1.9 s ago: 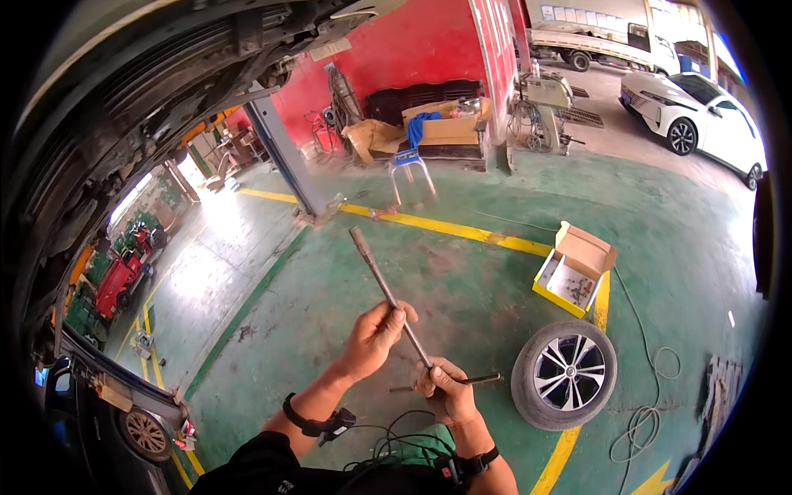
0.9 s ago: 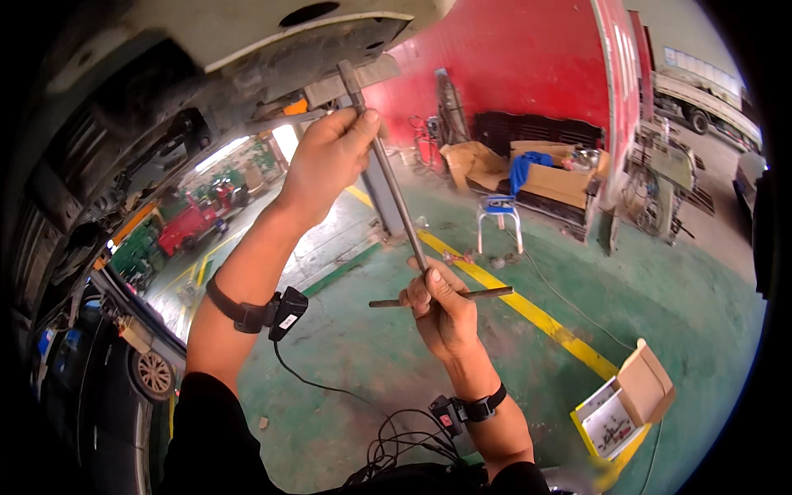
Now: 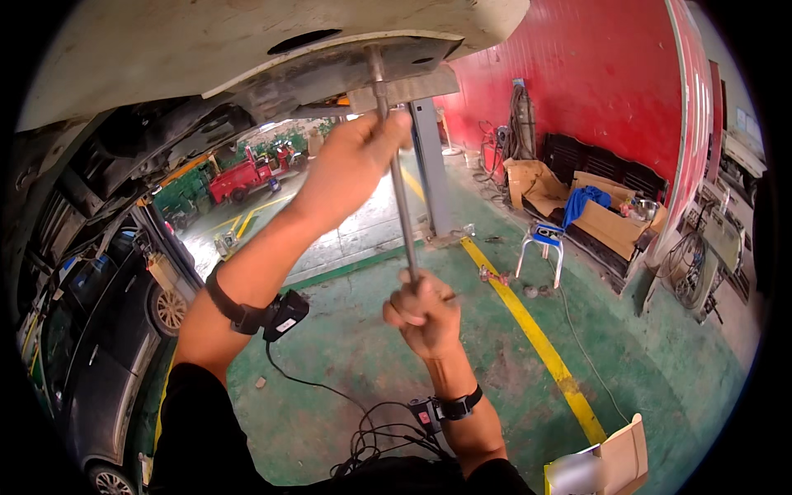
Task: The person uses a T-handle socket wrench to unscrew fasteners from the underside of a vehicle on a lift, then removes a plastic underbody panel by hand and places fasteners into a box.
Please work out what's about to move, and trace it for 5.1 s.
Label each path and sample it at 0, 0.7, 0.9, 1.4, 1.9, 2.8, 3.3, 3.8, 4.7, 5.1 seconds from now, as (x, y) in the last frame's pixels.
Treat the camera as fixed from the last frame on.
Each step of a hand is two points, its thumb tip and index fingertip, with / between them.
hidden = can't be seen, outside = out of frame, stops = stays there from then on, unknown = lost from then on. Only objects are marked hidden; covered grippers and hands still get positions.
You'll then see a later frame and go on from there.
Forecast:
T-handle socket wrench: (397, 179) (412, 181) (408, 186) (409, 188) (413, 183) (429, 177) (436, 177) (437, 176) (431, 181) (449, 184)
left hand: (408, 122)/(401, 158) (434, 213)/(428, 234) (429, 207)/(423, 225) (427, 188)/(417, 215) (424, 168)/(421, 195) (441, 197)/(434, 217) (441, 179)/(436, 202) (434, 164)/(432, 187) (454, 212)/(430, 227) (464, 228)/(449, 252)
right hand: (426, 275)/(406, 273) (505, 292)/(481, 282) (447, 347)/(411, 345) (493, 317)/(492, 312) (503, 308)/(485, 280) (491, 342)/(486, 326) (514, 329)/(507, 315) (506, 293)/(492, 273) (433, 307)/(432, 303) (452, 323)/(454, 303)

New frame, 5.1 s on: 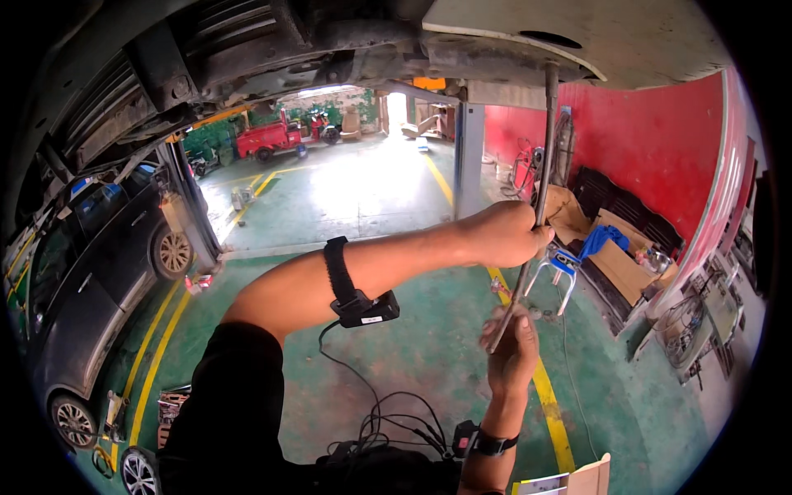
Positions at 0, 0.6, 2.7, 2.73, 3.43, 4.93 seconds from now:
T-handle socket wrench: (543, 192) (540, 189) (520, 251) (522, 260) (541, 269) (557, 163)
left hand: (553, 234)/(530, 253) (547, 233)/(533, 244) (546, 255)/(537, 272) (550, 263)/(541, 278) (521, 145)/(535, 161) (581, 116)/(567, 133)
right hand: (516, 319)/(516, 302) (526, 304)/(499, 308) (524, 348)/(509, 342) (534, 347)/(514, 341) (567, 337)/(549, 337) (536, 234)/(520, 229)

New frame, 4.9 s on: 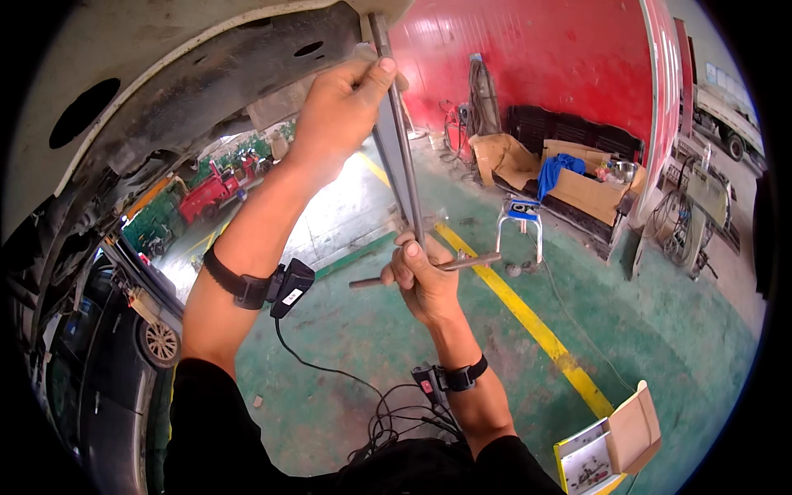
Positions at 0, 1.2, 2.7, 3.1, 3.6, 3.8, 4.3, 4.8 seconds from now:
T-handle socket wrench: (402, 142) (416, 149) (420, 145) (428, 150) (415, 146) (406, 144) (413, 149) (436, 140)
left hand: (401, 66)/(399, 97) (433, 154)/(426, 181) (444, 185)/(439, 208) (447, 163)/(443, 188) (432, 145)/(428, 169) (423, 139)/(419, 162) (428, 113)/(427, 143) (436, 94)/(438, 127)
right hand: (414, 239)/(397, 237) (514, 268)/(507, 261) (497, 247)/(484, 235) (450, 265)/(438, 254) (468, 266)/(460, 262) (456, 313)/(446, 302) (454, 314)/(436, 313) (494, 269)/(445, 292)

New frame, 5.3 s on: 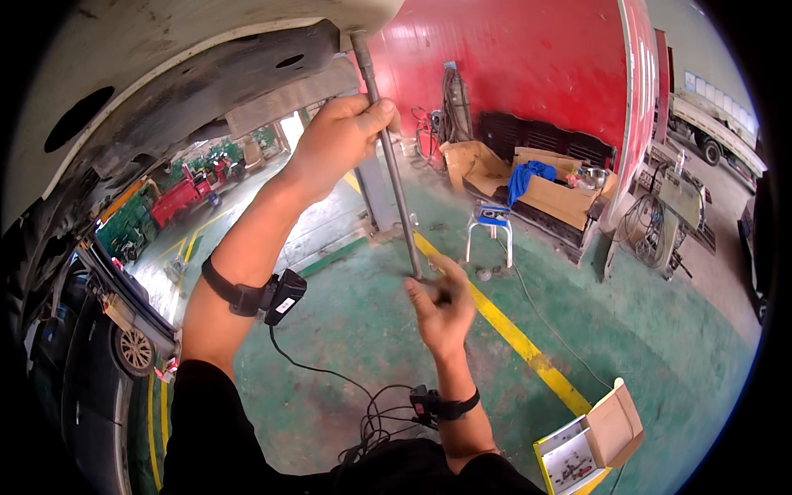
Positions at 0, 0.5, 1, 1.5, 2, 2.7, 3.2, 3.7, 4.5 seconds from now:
T-handle socket wrench: (391, 161) (396, 156) (410, 169) (411, 186) (396, 227) (375, 140) (364, 138) (352, 151) (338, 146)
left hand: (395, 99)/(397, 132) (386, 85)/(396, 116) (352, 28)/(364, 47) (362, 66)/(385, 74) (336, 139)/(345, 142) (360, 88)/(367, 104) (361, 102)/(365, 125) (389, 159)/(386, 185) (369, 157)/(366, 176)
right hand: (440, 276)/(419, 271) (449, 287)/(414, 285) (426, 256)/(433, 234) (427, 284)/(431, 268) (436, 293)/(432, 286) (412, 198)/(393, 198) (396, 193)/(385, 194) (409, 199)/(394, 201) (435, 202)/(427, 199)

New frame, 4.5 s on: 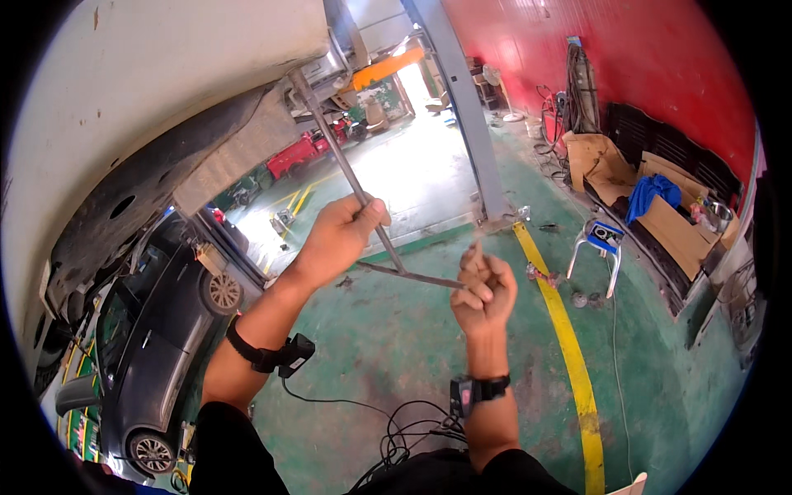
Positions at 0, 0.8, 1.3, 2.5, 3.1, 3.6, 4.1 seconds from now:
T-handle socket wrench: (351, 181) (367, 187) (371, 185) (376, 185) (374, 185) (386, 176) (397, 170)
left hand: (384, 204)/(385, 225) (412, 235)/(405, 251) (412, 236)/(411, 253) (407, 219)/(411, 236) (400, 207)/(403, 228) (401, 200)/(404, 221) (411, 190)/(417, 211)
right hand: (492, 260)/(476, 258) (406, 278)/(414, 263) (408, 288)/(405, 273) (395, 297)/(395, 277) (398, 291)/(414, 274) (396, 275)/(410, 280) (462, 279)/(431, 271)

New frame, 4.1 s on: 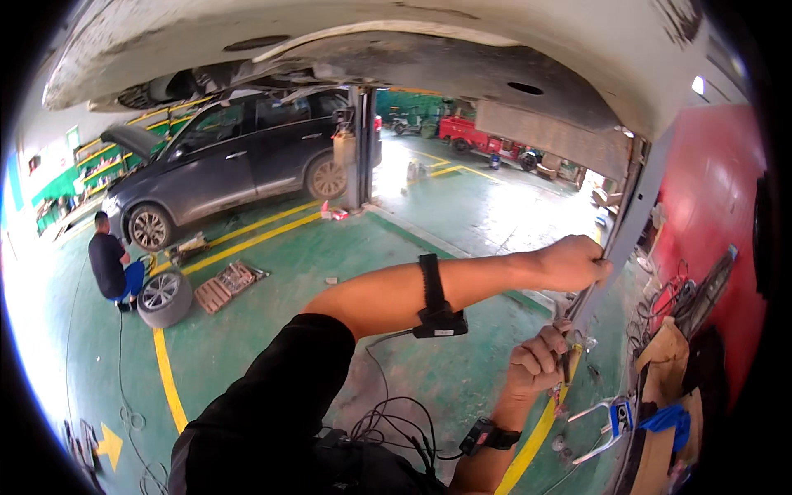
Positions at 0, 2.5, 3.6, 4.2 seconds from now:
T-handle socket wrench: (610, 244) (584, 224) (579, 218) (595, 231)
left hand: (607, 265)/(593, 280) (601, 251)/(581, 266) (596, 232)/(583, 250) (610, 225)/(594, 243)
right hand: (578, 350)/(570, 326) (525, 325)/(537, 305) (544, 317)/(526, 303) (564, 354)/(557, 350)

